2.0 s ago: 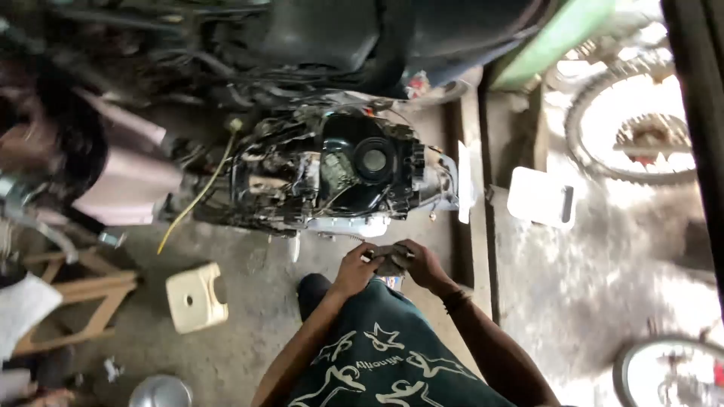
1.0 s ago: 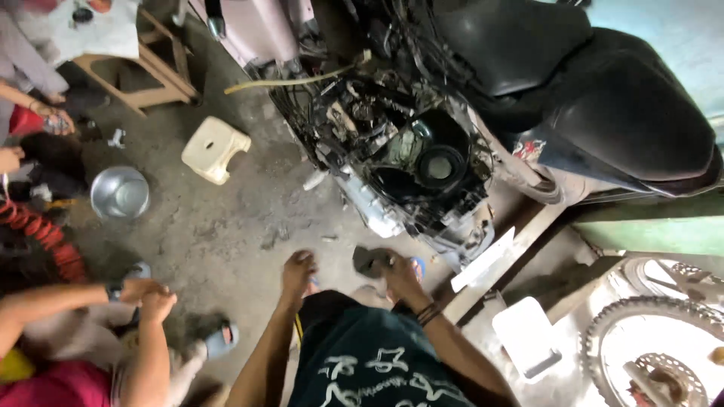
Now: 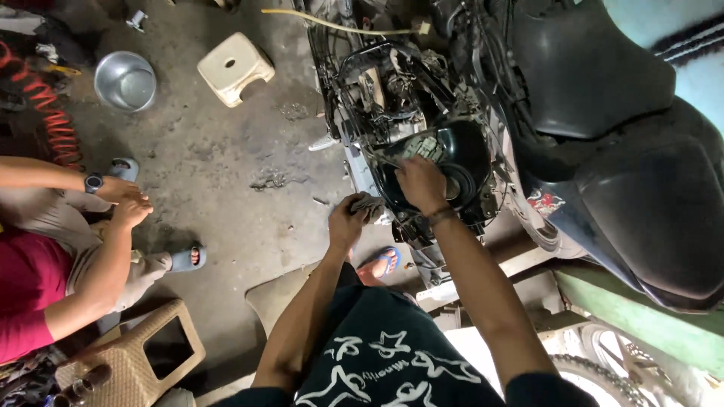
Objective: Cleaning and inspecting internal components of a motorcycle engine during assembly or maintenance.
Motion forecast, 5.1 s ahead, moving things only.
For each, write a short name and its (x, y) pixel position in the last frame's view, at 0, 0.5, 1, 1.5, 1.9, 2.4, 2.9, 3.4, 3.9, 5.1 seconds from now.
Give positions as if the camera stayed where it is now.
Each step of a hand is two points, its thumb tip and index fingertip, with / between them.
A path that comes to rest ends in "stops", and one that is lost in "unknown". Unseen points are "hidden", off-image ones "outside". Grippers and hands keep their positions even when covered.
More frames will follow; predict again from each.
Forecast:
dirty grey cleaning rag: (368, 206) (372, 193) (378, 166) (379, 165) (382, 166) (385, 165) (387, 167) (388, 177) (386, 185) (378, 171)
left hand: (367, 209)/(363, 196) (370, 194)/(366, 182) (379, 168)/(373, 164) (379, 173)/(375, 170) (383, 187)/(376, 182) (384, 173)/(376, 170) (380, 171)/(374, 171) (385, 186)/(379, 187) (379, 192)/(378, 195) (373, 176)/(370, 172)
right hand: (396, 169)/(399, 170) (387, 155)/(401, 167) (391, 155)/(397, 160) (389, 154)/(397, 158) (391, 156)/(398, 160) (399, 156)/(400, 155) (416, 163)/(417, 160) (409, 171)/(413, 169) (415, 180)/(417, 178) (413, 187)/(418, 184)

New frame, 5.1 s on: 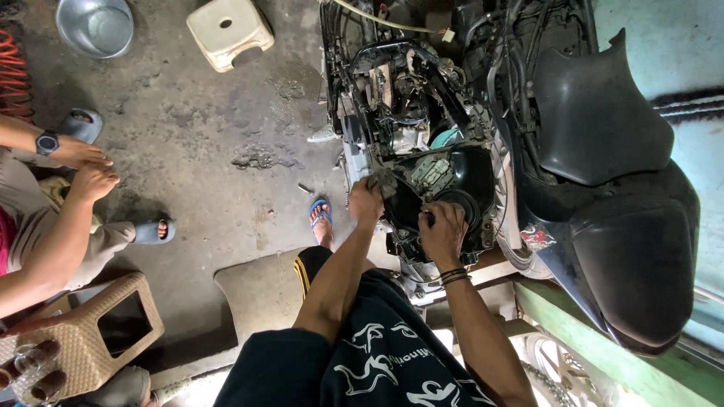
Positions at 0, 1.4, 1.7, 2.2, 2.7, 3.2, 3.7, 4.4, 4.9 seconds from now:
dirty grey cleaning rag: (382, 183) (381, 169) (385, 192) (385, 194) (384, 174) (381, 171) (388, 204) (429, 169) (403, 168)
left hand: (378, 188)/(374, 182) (375, 176)/(371, 170) (377, 201)/(374, 194) (377, 199)/(374, 194) (377, 177)/(375, 170) (377, 176)/(375, 173) (388, 206)/(380, 199) (390, 186)/(390, 171) (387, 187)/(388, 170)
right hand: (421, 212)/(425, 209) (420, 218)/(424, 216) (417, 216)/(422, 212) (418, 215)/(422, 211) (418, 216)/(421, 213) (406, 207)/(407, 202) (390, 214)/(392, 192) (423, 173)/(434, 162) (400, 169)/(409, 164)

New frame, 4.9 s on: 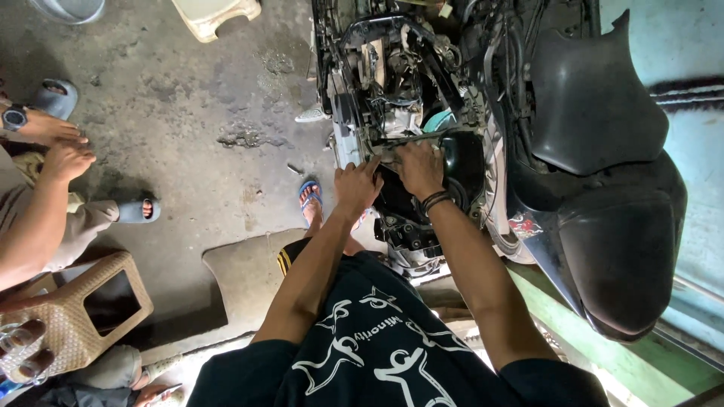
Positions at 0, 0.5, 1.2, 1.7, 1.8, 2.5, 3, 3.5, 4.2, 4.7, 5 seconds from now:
dirty grey cleaning rag: (395, 155) (408, 135) (389, 155) (389, 143) (391, 142) (410, 131) (413, 132) (427, 114) (411, 130) (398, 135) (433, 122)
right hand: (391, 156)/(401, 151) (405, 140)/(413, 133) (391, 160)/(396, 156) (394, 148)/(394, 146) (403, 149)/(399, 142) (406, 137)/(415, 139) (405, 139)/(415, 143) (434, 120)/(431, 110) (415, 137)/(425, 142) (404, 138)/(409, 144) (443, 126)/(446, 137)

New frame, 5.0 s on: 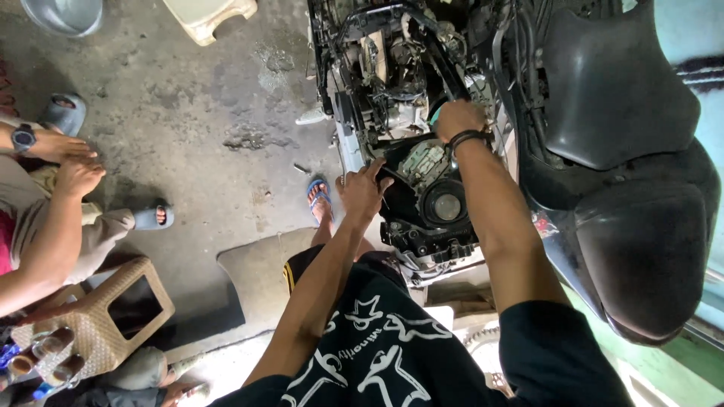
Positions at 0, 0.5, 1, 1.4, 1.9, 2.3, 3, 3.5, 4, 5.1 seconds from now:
dirty grey cleaning rag: (437, 122) (454, 121) (386, 144) (408, 137) (376, 149) (386, 151) (387, 153) (389, 155) (416, 137) (472, 128)
left hand: (391, 180)/(383, 161) (393, 177)/(381, 159) (391, 179)/(380, 162) (389, 178)/(361, 167) (389, 181)/(360, 168) (390, 180)/(361, 168) (389, 182)/(363, 171) (388, 181)/(359, 166) (389, 178)/(365, 167) (403, 185)/(398, 169)
right hand: (448, 126)/(451, 137) (466, 127)/(465, 133) (394, 144)/(398, 153) (420, 135)/(423, 149) (365, 139)/(369, 146) (392, 163)/(393, 165) (396, 167)/(395, 167) (394, 168)/(391, 167) (414, 139)/(427, 139) (472, 130)/(469, 127)

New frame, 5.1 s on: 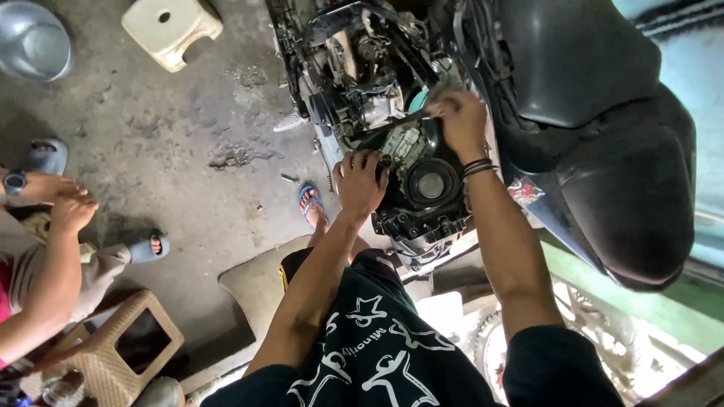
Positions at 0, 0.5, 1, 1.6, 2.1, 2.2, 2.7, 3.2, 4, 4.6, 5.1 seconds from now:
dirty grey cleaning rag: (443, 102) (435, 134) (437, 135) (429, 151) (434, 152) (446, 151) (460, 155) (470, 173) (495, 173) (504, 180) (516, 190)
left hand: (386, 169)/(379, 153) (388, 171)/(386, 161) (387, 173)/(385, 161) (386, 172)/(382, 161) (388, 169)/(384, 158) (388, 174)/(384, 159) (393, 179)/(385, 158) (392, 186)/(382, 160) (416, 209)/(414, 193) (423, 202)/(418, 196) (424, 214)/(423, 204)
right hand: (443, 104)/(441, 101) (434, 149)/(437, 143) (434, 146)/(443, 148) (433, 164)/(437, 163) (435, 160)/(433, 151) (443, 161)/(443, 150) (461, 162)/(460, 155) (466, 184)/(471, 176) (491, 170)/(497, 167) (504, 176)/(509, 173) (517, 184)/(520, 181)

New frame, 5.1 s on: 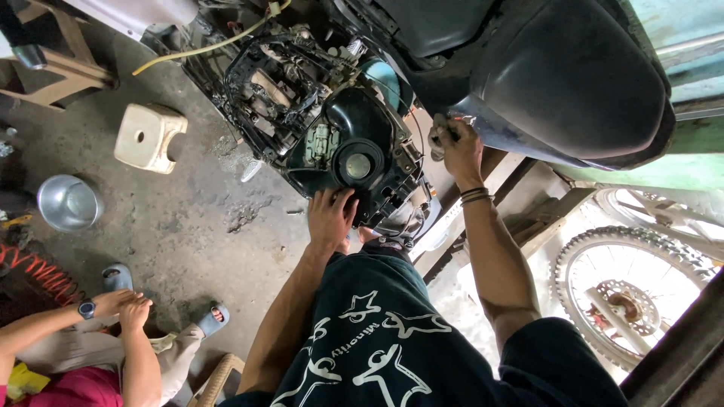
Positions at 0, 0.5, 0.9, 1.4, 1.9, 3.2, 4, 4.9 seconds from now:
dirty grey cleaning rag: (440, 135) (407, 157) (407, 153) (432, 142) (411, 149) (412, 147) (417, 146) (427, 133)
left hand: (359, 200)/(353, 191) (314, 209)/(312, 205) (318, 208)/(319, 203) (332, 211)/(332, 207) (372, 223)/(370, 207) stops
right hand: (436, 129)/(441, 124) (405, 157)/(406, 151) (412, 149)/(413, 147) (434, 136)/(437, 135) (409, 153)/(413, 148) (408, 151)/(411, 149) (416, 144)/(414, 139) (424, 131)/(428, 129)

